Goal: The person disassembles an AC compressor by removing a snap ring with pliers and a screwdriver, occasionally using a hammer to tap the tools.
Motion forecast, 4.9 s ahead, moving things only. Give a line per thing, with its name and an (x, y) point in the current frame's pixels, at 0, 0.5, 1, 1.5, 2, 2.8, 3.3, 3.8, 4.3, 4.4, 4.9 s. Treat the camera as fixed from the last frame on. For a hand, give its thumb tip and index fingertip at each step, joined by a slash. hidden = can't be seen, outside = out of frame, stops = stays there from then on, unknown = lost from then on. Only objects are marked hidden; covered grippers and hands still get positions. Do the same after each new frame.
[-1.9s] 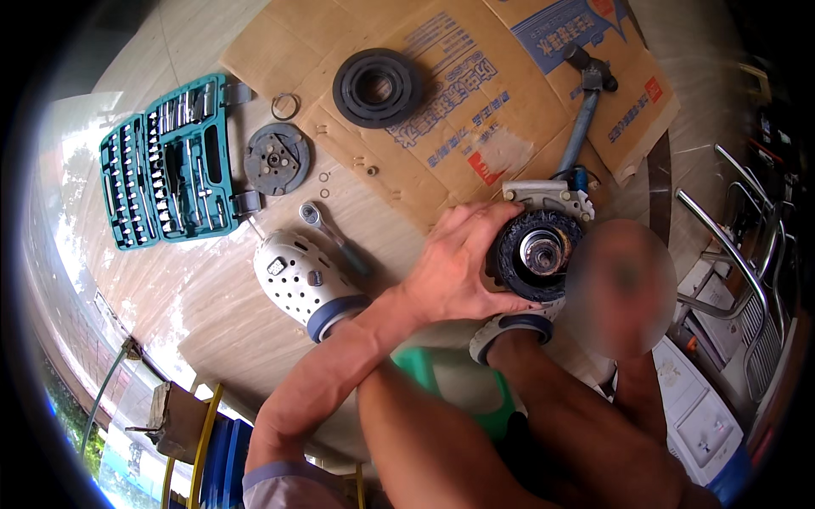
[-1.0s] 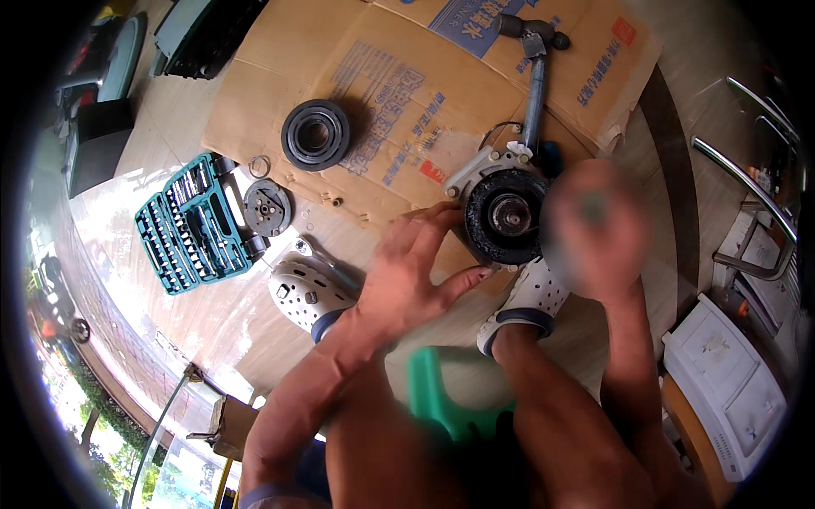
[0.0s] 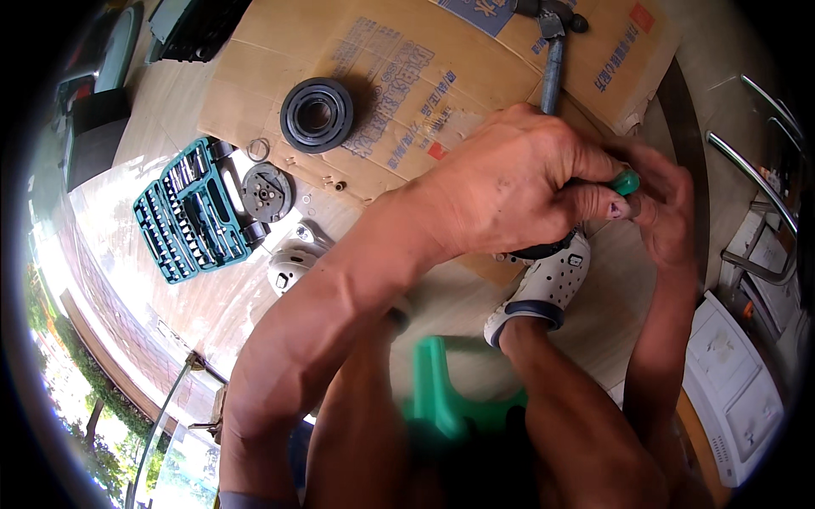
AC compressor with black coil: (532, 248) (532, 248) (535, 217) (534, 211) (534, 214) (415, 200) (423, 209) stops
green-handled screwdriver: (621, 183) (624, 182) (572, 143) (545, 120) (552, 119) (418, 97) (471, 116) (516, 104) (480, 114) (475, 124) (492, 131)
ball-peen hammer: (553, 53) (553, 53) (553, 53) (553, 53) (553, 53) (553, 53) (553, 53) (553, 53) (553, 53) (547, 97) (551, 95)
left hand: (609, 214)/(609, 185) (615, 215)/(613, 185) (581, 170)/(585, 162) (554, 140)/(564, 141) (560, 140)/(569, 140) (443, 122)/(446, 108) (466, 152)/(474, 126) (499, 146)/(507, 115) (478, 157)/(472, 129) (476, 161)/(467, 134) (483, 170)/(471, 135)
right hand: (630, 196)/(605, 148) (516, 69)/(543, 70) (557, 254)/(591, 183) (527, 244)/(585, 188) (557, 241)/(584, 198) (463, 198)/(461, 171) (461, 194)/(458, 173) (562, 132)/(567, 117) (540, 97)/(556, 100) (538, 93)/(556, 98) (541, 69)/(555, 75)

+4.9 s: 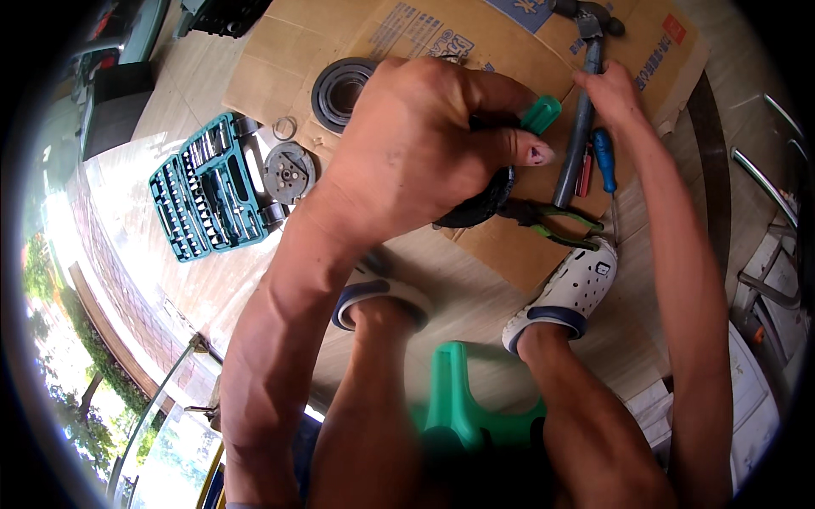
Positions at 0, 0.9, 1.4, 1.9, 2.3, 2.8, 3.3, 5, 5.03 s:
green-handled screwdriver: (539, 117) (550, 129) (555, 158) (498, 81) (537, 229) (533, 211) (524, 202) (562, 116) (557, 108)
ball-peen hammer: (587, 97) (734, 176) (744, 207) (722, 219) (680, 243) (664, 232) (653, 223) (702, 212) (700, 213)
left hand: (528, 156)/(516, 119) (522, 157)/(525, 126) (528, 172)/(534, 142) (505, 138)/(505, 94) (559, 289)/(595, 244) (563, 263)/(586, 219) (556, 230)/(576, 197) (537, 137)/(527, 116) (538, 133)/(529, 109)
right hand: (577, 71)/(590, 79) (764, 96)/(742, 81) (749, 193)/(723, 183) (748, 211)/(710, 184) (700, 235)/(679, 228) (685, 237)/(662, 226) (677, 223)/(653, 218) (723, 224)/(685, 193) (719, 228)/(682, 198)

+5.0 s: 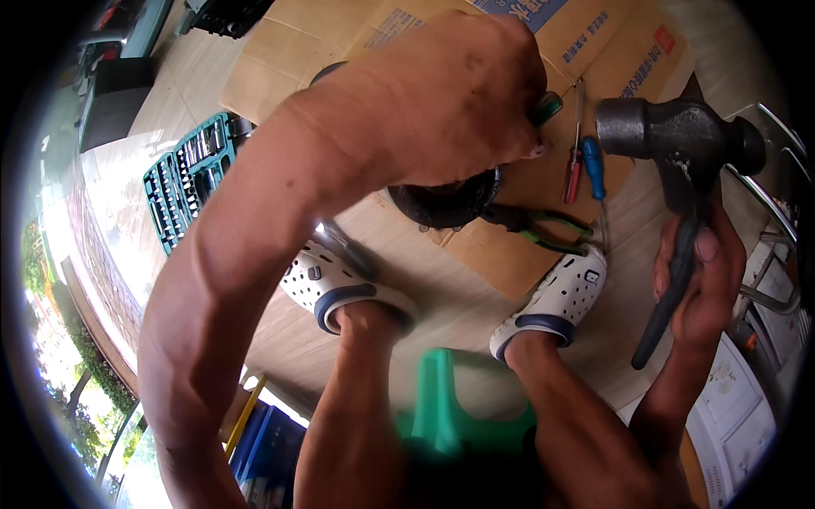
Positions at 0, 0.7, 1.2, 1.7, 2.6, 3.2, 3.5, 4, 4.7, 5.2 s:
green-handled screwdriver: (545, 111) (537, 111) (548, 121) (531, 116) (535, 133) (535, 136) (539, 127) (538, 125) (533, 139) (538, 129)
ball-peen hammer: (688, 206) (589, 175) (575, 198) (579, 200) (724, 146) (701, 143) (760, 150) (766, 156) (693, 154) (690, 149)
left hand: (525, 135)/(517, 112) (526, 138)/(534, 133) (517, 149)/(529, 139) (513, 156)/(512, 118) (513, 165)/(514, 134) (511, 171)/(516, 138) (510, 158)/(515, 133) (509, 153)/(503, 136) (499, 165)/(507, 143) (517, 155)/(512, 133)
right hand: (709, 229)/(672, 202) (585, 140)/(583, 161) (562, 159)/(564, 175) (559, 164)/(563, 181) (758, 182)/(728, 144) (731, 154)/(699, 115) (779, 132)/(726, 94) unknown

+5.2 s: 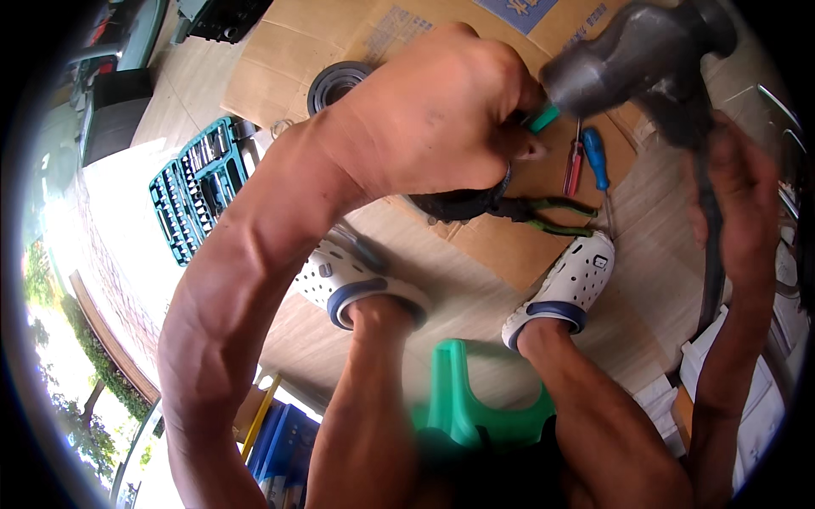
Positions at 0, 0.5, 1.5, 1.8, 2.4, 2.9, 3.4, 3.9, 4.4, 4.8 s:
green-handled screwdriver: (542, 120) (537, 102) (511, 215) (508, 225) (503, 241) (499, 253) (499, 253) (499, 253) (499, 253) hidden
ball-peen hammer: (694, 137) (699, 169) (539, 124) (542, 144) stops
blue-handled screwdriver: (599, 171) (599, 171) hidden hidden (629, 143) (662, 171) (597, 142) (585, 156) (642, 154) (690, 121)
left hand: (522, 146)/(517, 125) (543, 139)/(529, 113) (595, 280)/(620, 227) (567, 314)/(595, 282) (498, 247)/(514, 209) (601, 357)/(629, 323) (639, 336)/(654, 315) (645, 388)/(699, 342) (688, 193)/(718, 58) (667, 128)/(646, 65)
right hand: (730, 124)/(686, 117) (714, 154)/(675, 159) (560, 98)/(548, 126) (572, 139)/(577, 142) (619, 153)/(630, 140) (685, 173)/(727, 78) (609, 139)/(668, 45) (579, 150)/(645, 52) (684, 127)/(662, 77) (754, 97)/(681, 75)

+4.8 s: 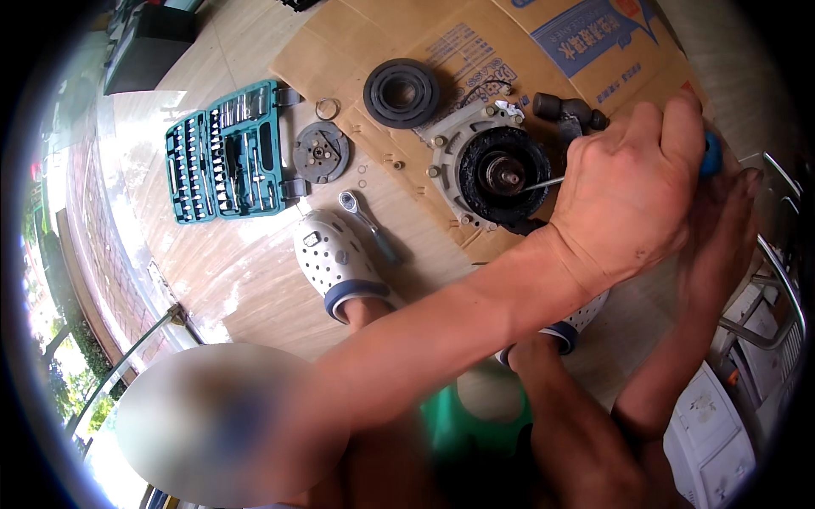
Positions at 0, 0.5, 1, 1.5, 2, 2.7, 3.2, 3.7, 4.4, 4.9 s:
ball-peen hammer: (569, 125) (576, 120) (639, 112) (777, 199) (778, 195) (782, 203) (780, 205) (781, 197) (788, 200) (788, 194)
left hand: (682, 168)/(676, 120) (671, 166)/(672, 144) (671, 165)/(674, 144) (667, 155)/(678, 135) (674, 156)/(671, 148) (670, 155)/(676, 149) (672, 150)/(671, 147) (673, 146)/(671, 141) (668, 139)/(674, 129) (668, 143)/(668, 134)
right hand: (750, 153)/(696, 132) (647, 131)/(607, 127) (684, 139)/(652, 144) unknown

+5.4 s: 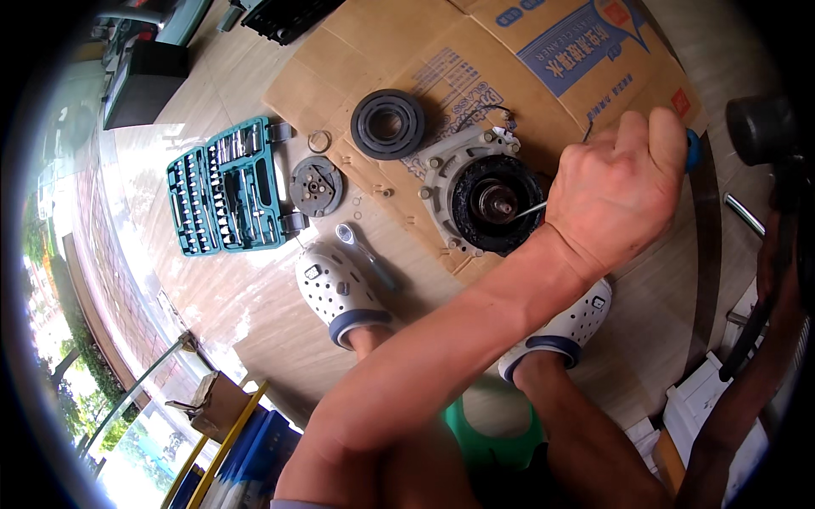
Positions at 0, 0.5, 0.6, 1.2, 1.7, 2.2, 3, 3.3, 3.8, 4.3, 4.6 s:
AC compressor with black coil: (488, 195) (488, 195) (488, 195) (488, 195) (488, 195) (488, 195) (481, 195) (481, 198) (481, 198) (475, 196) (462, 212)
ball-peen hammer: (782, 197) (783, 200) (780, 241) (652, 248) (595, 265) (599, 200) stops
blue-handled screwdriver: (688, 151) (684, 145) (683, 146) (657, 131) (632, 181) (608, 216) (598, 244) (643, 214) (645, 226) (597, 174) (563, 175)
left hand: (651, 154)/(652, 140) (646, 151)/(645, 135) (645, 153)/(644, 135) (635, 155)/(621, 121) (616, 221)/(591, 185) (570, 249)/(570, 204) (493, 251)/(437, 146) (510, 257)/(451, 155) (511, 249)/(457, 157) (491, 238)/(436, 148) (491, 269)/(421, 169)

